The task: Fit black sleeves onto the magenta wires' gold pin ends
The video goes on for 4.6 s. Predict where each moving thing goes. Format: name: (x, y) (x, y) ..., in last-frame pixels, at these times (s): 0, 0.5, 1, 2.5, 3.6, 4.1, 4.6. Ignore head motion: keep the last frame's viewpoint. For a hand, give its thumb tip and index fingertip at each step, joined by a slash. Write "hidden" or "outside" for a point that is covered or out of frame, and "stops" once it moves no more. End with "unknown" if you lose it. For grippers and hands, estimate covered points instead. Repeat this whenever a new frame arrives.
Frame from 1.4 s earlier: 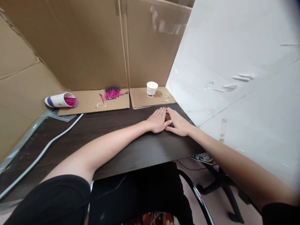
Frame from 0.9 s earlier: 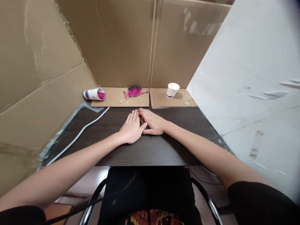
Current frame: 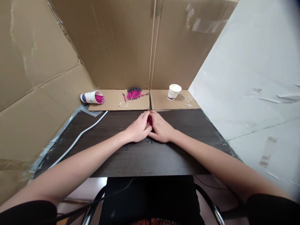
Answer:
bundle of magenta wires with gold pins: (150, 121) (160, 123) (157, 121) (161, 127) stops
pile of black sleeves: (150, 138) (149, 134) (149, 130) (154, 136) stops
magenta wire with gold pin: hidden hidden hidden (156, 118) (154, 115) (154, 112) (154, 110)
left hand: (151, 126)/(151, 113) (158, 129)/(170, 117) (146, 116)/(148, 117) (148, 118)/(149, 119) (146, 115)/(147, 116) (146, 116)/(147, 116) (149, 114)/(150, 115)
right hand: (145, 133)/(145, 115) (155, 131)/(163, 117) (150, 127)/(155, 118) (163, 117)/(160, 118) (161, 118)/(157, 118) (161, 118)/(158, 120) (162, 119)/(161, 121)

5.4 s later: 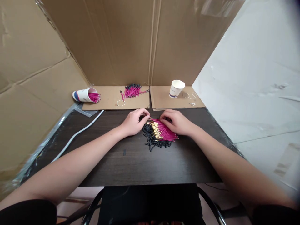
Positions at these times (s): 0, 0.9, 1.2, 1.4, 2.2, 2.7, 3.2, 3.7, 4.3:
right hand: (162, 120)/(161, 123) (162, 116)/(157, 117) (161, 117)/(160, 119) stops

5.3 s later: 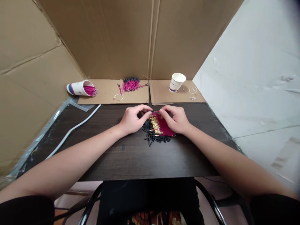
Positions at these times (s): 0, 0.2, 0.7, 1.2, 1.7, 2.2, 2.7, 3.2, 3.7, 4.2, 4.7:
left hand: (152, 113)/(152, 111) (153, 113)/(152, 112) (151, 112)/(152, 116) (151, 112)/(151, 113) (149, 122)/(151, 118) (152, 122)/(151, 121) (149, 110)/(147, 108) (151, 111)/(148, 109) (152, 113)/(150, 111) (151, 113)/(149, 113) (150, 111)/(148, 110)

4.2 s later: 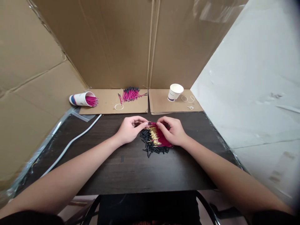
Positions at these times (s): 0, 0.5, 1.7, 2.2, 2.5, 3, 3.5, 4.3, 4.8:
magenta wire with gold pin: (153, 123) (152, 122) (152, 120) (152, 120) (152, 120) (153, 120) (157, 114) (140, 113) (135, 115)
left hand: (150, 124)/(148, 124) (150, 122)/(148, 121) (150, 121)/(149, 119) (149, 121)/(149, 119) (149, 121)/(149, 119) (149, 121)/(149, 119) (150, 122)/(148, 119) (140, 118)/(138, 122) (137, 121)/(134, 124)
right hand: (158, 124)/(157, 127) (155, 121)/(155, 125) (155, 120)/(155, 123) (155, 120)/(155, 123) (155, 120)/(156, 123) (155, 120)/(156, 124) (157, 116)/(157, 118) (160, 120)/(161, 121) (162, 124)/(165, 127)

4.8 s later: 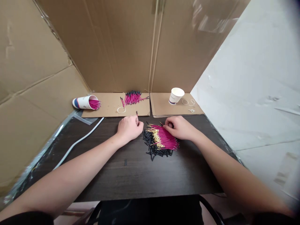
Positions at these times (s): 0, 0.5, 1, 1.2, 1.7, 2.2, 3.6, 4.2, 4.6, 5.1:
magenta wire with gold pin: hidden (165, 116) (163, 117) (160, 118) (157, 122) (156, 123) (159, 118) (158, 122) (155, 120) (136, 117)
left hand: (139, 123)/(136, 127) (146, 123)/(150, 121) (146, 121)/(147, 122) (147, 120)/(148, 120) (149, 121)/(150, 121) (150, 123)/(151, 123) (152, 125)/(152, 124) (154, 129)/(154, 128) (151, 127)/(150, 130) (136, 120)/(135, 124)
right hand: (165, 127)/(168, 130) (163, 118)/(166, 122) (162, 119)/(165, 122) (162, 119)/(163, 121) (161, 121)/(161, 124) (161, 122)/(161, 125) (161, 120)/(161, 123) (158, 124)/(158, 126) (158, 124)/(157, 125) (165, 122)/(166, 122)

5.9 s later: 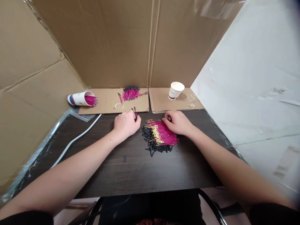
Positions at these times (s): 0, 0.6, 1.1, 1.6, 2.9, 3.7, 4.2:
left hand: (137, 117)/(134, 120) (136, 117)/(134, 119) (137, 116)/(134, 118) (146, 124)/(146, 124) (136, 116)/(134, 116) (147, 122)/(148, 123) (146, 120)/(146, 120)
right hand: (163, 119)/(167, 122) (162, 121)/(164, 123) (163, 120)/(164, 124) (163, 114)/(163, 115) (161, 117)/(160, 118) stops

